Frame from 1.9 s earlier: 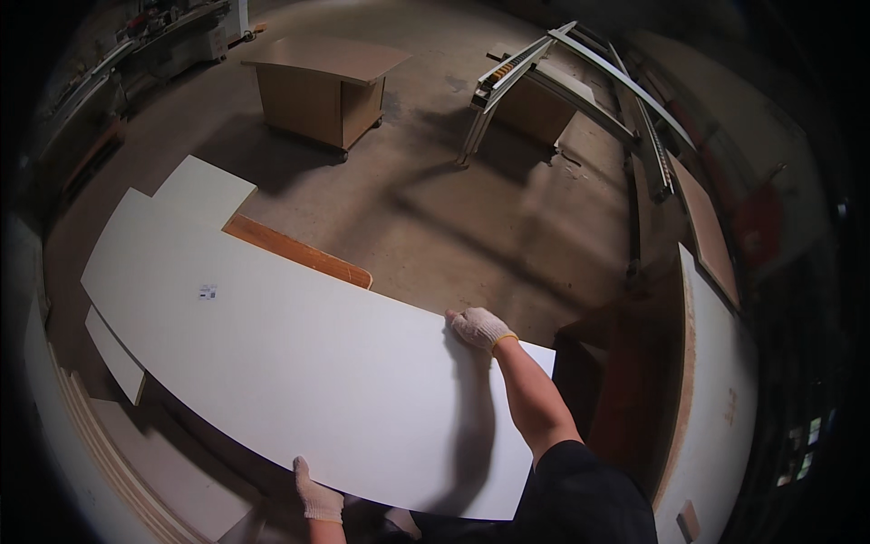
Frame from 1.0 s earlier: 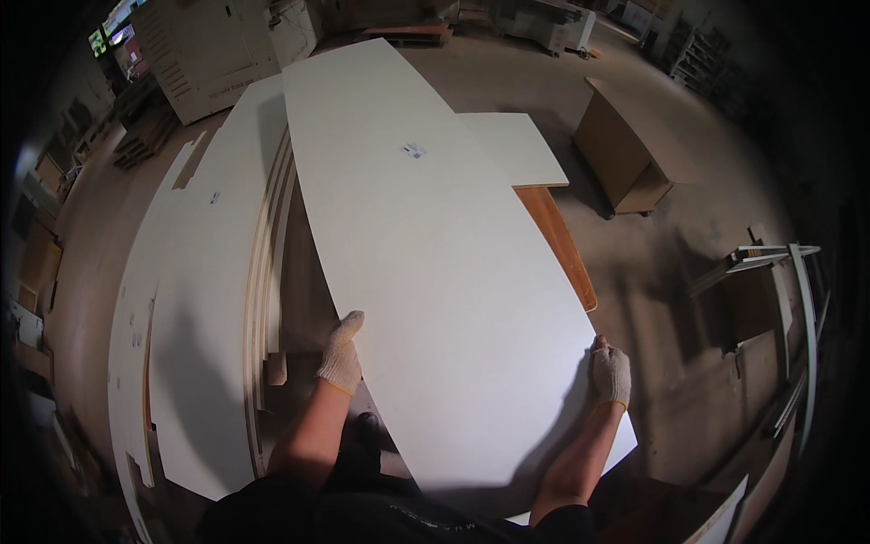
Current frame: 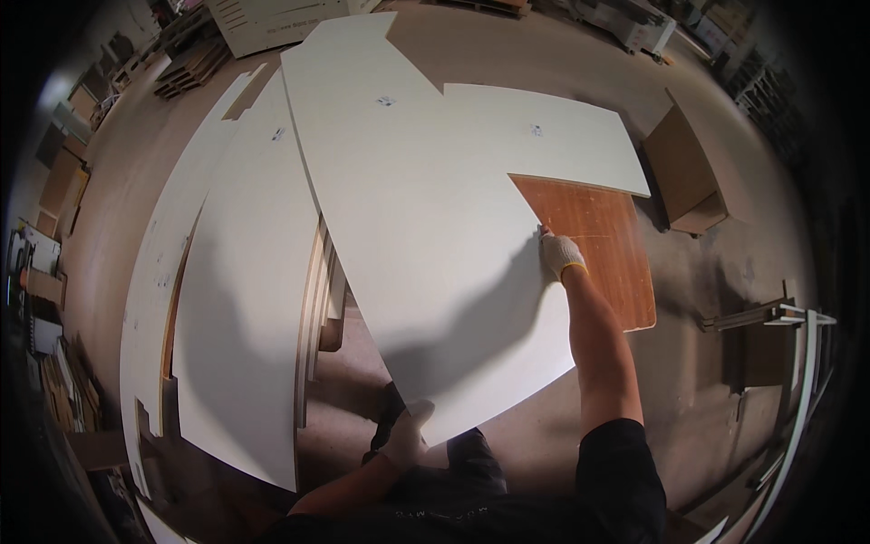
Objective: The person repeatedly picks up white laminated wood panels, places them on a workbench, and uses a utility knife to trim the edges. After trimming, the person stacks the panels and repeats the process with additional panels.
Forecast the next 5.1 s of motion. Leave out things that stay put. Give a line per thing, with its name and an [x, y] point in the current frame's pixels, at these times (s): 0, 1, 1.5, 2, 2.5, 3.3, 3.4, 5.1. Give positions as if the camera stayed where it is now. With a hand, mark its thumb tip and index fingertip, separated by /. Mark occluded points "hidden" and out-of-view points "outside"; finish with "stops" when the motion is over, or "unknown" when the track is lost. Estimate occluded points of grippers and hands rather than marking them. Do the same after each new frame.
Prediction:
long white laminated panel: [415, 218] [286, 220] [278, 212] [277, 198] [252, 233] stops
long white laminated panel: [803, 397] [803, 397] [803, 397] [803, 397] [803, 397] [803, 397] [803, 397] [769, 424]
left hand: [427, 406]/[435, 393] [205, 399]/[219, 390] [191, 363]/[207, 366] [168, 364]/[178, 383] [501, 362]/[480, 371] [689, 429]/[685, 417] [701, 431]/[698, 419] [740, 454]/[736, 459]
right hand: [548, 231]/[552, 241] [319, 328]/[325, 328] [295, 307]/[300, 318] [342, 348]/[356, 358] [566, 439]/[565, 424] unknown

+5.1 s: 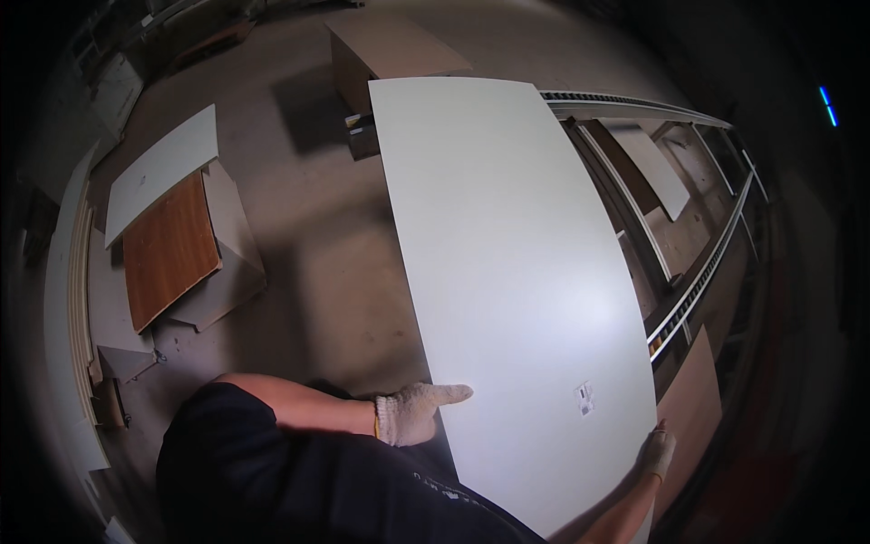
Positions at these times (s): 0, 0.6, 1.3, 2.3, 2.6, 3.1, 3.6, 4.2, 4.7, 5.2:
long white laminated panel: [523, 306] [341, 234] [148, 254] [86, 291] [88, 286] [93, 285] [96, 304] [66, 341] [44, 379] [44, 391]
left hand: [466, 394]/[479, 399] [282, 410]/[285, 387] [128, 359]/[126, 348] [89, 360]/[93, 350] [84, 352]/[91, 346] [77, 333]/[86, 327] [104, 371]/[109, 365] [115, 439]/[122, 436] [95, 455]/[108, 467] [81, 440]/[93, 450]
right hand: [670, 410]/[657, 427] [659, 308]/[649, 341] [270, 118]/[299, 124] [132, 231]/[142, 227] [140, 230]/[150, 228] [157, 242]/[164, 234] [145, 247]/[146, 250] [134, 333]/[138, 340] [121, 405]/[124, 404] [101, 402]/[110, 403]

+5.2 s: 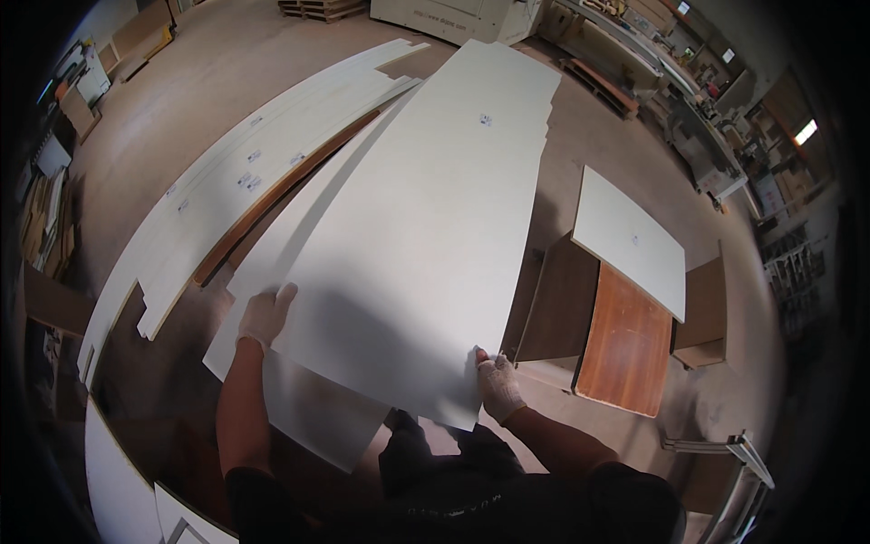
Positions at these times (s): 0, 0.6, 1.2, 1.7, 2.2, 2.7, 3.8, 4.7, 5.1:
long white laminated panel: [421, 224] [458, 182] [543, 177] [543, 177] [543, 177] [543, 177] [543, 177] hidden hidden
left hand: [289, 289]/[277, 307] [319, 270]/[310, 259] [410, 278]/[401, 262] [514, 401]/[505, 392] [564, 440]/[552, 435] [620, 419]/[617, 417] outside outside outside
right hand: [479, 360]/[478, 366] [475, 377]/[481, 373] [540, 462]/[540, 455] outside outside outside [512, 526]/[504, 522] outside outside

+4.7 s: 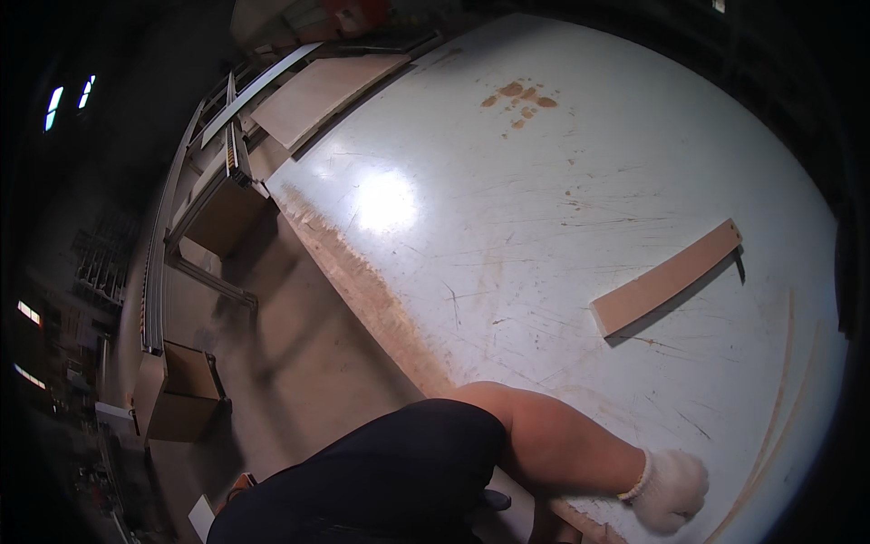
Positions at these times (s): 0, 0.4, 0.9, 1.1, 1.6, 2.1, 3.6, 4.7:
shorter white laminated panel: [256, 87] [256, 87] [256, 87] [256, 87] [256, 87] [245, 107] [245, 112] [113, 225]
left hand: [674, 533]/[673, 520] [670, 514]/[669, 500] [268, 383]/[277, 384] [198, 271]/[203, 270] [186, 210]/[194, 209] [194, 160]/[206, 154] [170, 173]/[178, 176] [86, 320]/[91, 315]
right hand: [567, 476]/[574, 469] [522, 483]/[531, 475] [361, 484]/[371, 470] [232, 324]/[230, 305] [263, 160]/[264, 149] [271, 126]/[273, 119] [370, 20]/[374, 19] [198, 65]/[209, 71]

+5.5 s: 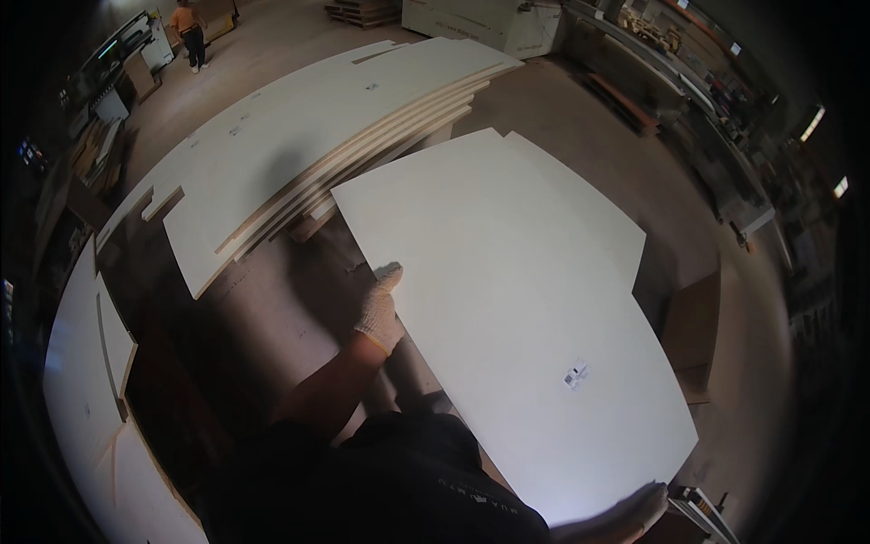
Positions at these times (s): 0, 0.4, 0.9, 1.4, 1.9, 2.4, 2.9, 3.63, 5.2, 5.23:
shorter white laminated panel: [517, 326] [435, 197] [401, 127] [357, 81] [335, 79] [318, 74] [320, 93] [296, 110] stops
left hand: [395, 266]/[406, 259] [351, 166]/[358, 165] [360, 133]/[363, 135] [282, 143]/[295, 146] [259, 133]/[266, 138] [241, 107]/[242, 118] [239, 113]/[230, 116] [261, 171]/[254, 165] outside outside
right hand: [663, 476]/[656, 480] [608, 369]/[598, 373] [478, 238]/[469, 233] [330, 179]/[325, 179] [351, 144]/[349, 154] [286, 127]/[286, 136] [269, 140]/[269, 148] [327, 251]/[330, 255] [188, 485]/[190, 477] [190, 484]/[193, 477]

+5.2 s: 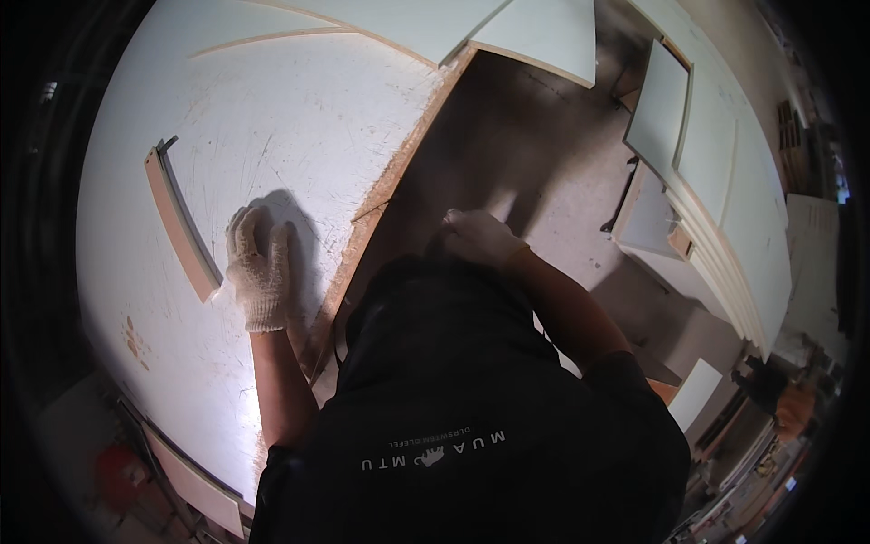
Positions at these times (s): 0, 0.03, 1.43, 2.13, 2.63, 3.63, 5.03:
utility knife: hidden hidden hidden [610, 154] [567, 109] [544, 91] [549, 84]
left hand: [276, 228]/[252, 210] [291, 222]/[269, 202] [317, 138]/[319, 135] [556, 18]/[553, 12] [601, 37]/[588, 29] [592, 48]/[577, 37] [591, 48]/[580, 39]
right hand: [456, 240]/[461, 231] [455, 240]/[461, 233] [391, 232]/[395, 223] [611, 164]/[605, 161] [561, 112]/[576, 101] [525, 85]/[547, 78] [532, 74]/[556, 67]

